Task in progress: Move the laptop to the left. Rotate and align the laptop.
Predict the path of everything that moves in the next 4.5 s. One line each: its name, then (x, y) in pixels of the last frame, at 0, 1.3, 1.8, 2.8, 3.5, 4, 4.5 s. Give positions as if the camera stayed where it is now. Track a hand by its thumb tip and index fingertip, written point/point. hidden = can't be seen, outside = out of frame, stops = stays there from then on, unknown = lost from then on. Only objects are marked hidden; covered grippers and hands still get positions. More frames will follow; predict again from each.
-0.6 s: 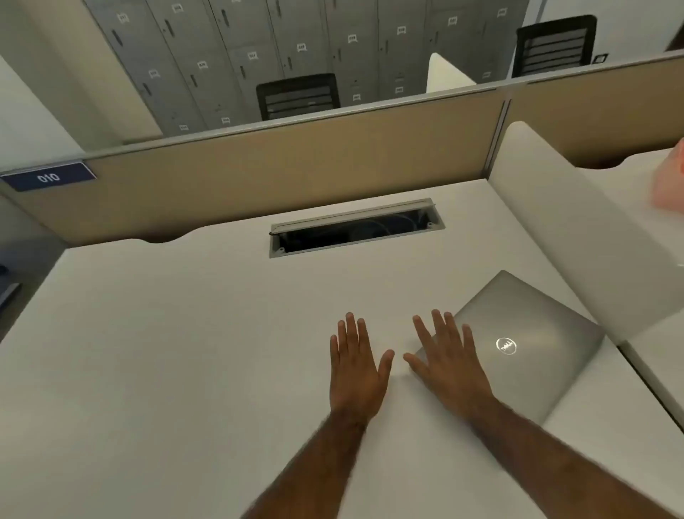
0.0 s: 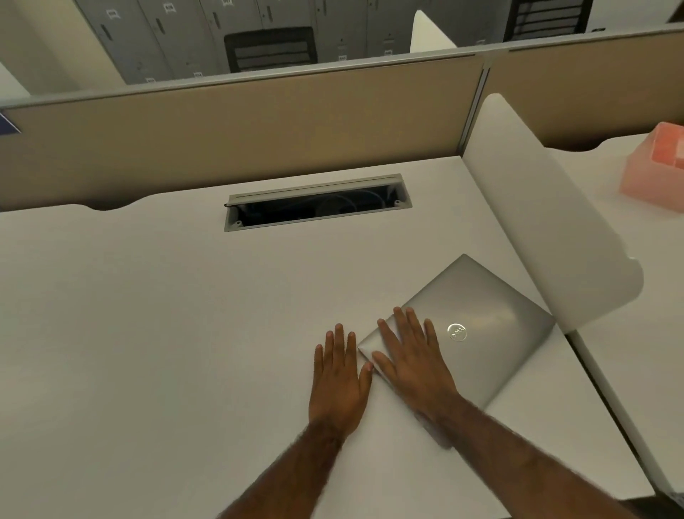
silver Dell laptop: (457, 333) (456, 334) (364, 334) (234, 327) (239, 326) (235, 321) (242, 318)
left hand: (366, 360)/(347, 328) (414, 396)/(393, 373) (305, 382)/(291, 366) (179, 349)/(151, 329) (217, 305)/(218, 301) (203, 324)/(205, 333) (210, 331)/(200, 325)
right hand: (375, 349)/(384, 329) (480, 317)/(504, 290) (398, 319)/(426, 296) (289, 312)/(323, 295) (244, 359)/(276, 351) (255, 324)/(282, 312) (270, 317)/(281, 315)

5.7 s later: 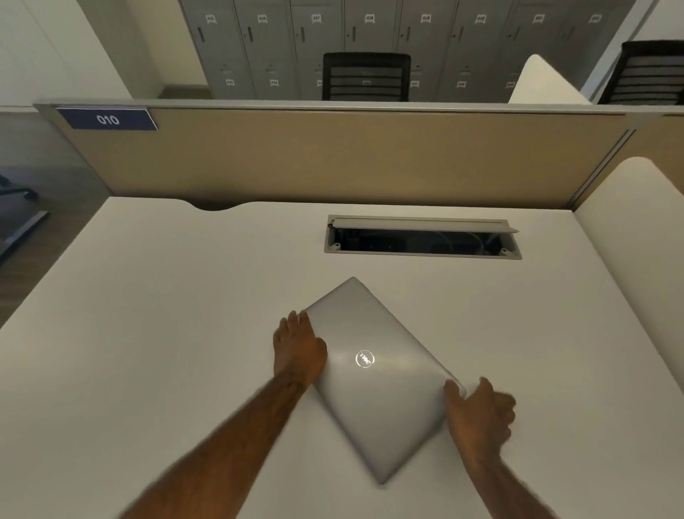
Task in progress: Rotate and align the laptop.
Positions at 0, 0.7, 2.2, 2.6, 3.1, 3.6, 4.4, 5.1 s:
silver Dell laptop: (364, 360) (365, 358) (377, 352) stops
left hand: (315, 339)/(297, 313) (339, 304)/(323, 301) (318, 338)/(304, 338) (319, 352)/(310, 351) (322, 356)/(309, 351) (325, 365)/(303, 351) (326, 364)/(293, 340) (358, 367)/(348, 331)
right hand: (449, 387)/(480, 389) (413, 395)/(422, 398) (435, 331)/(442, 330) (444, 351)/(441, 353) (451, 359)/(446, 364) (442, 374)/(442, 364) (438, 378)/(457, 358) (397, 364)/(409, 347)

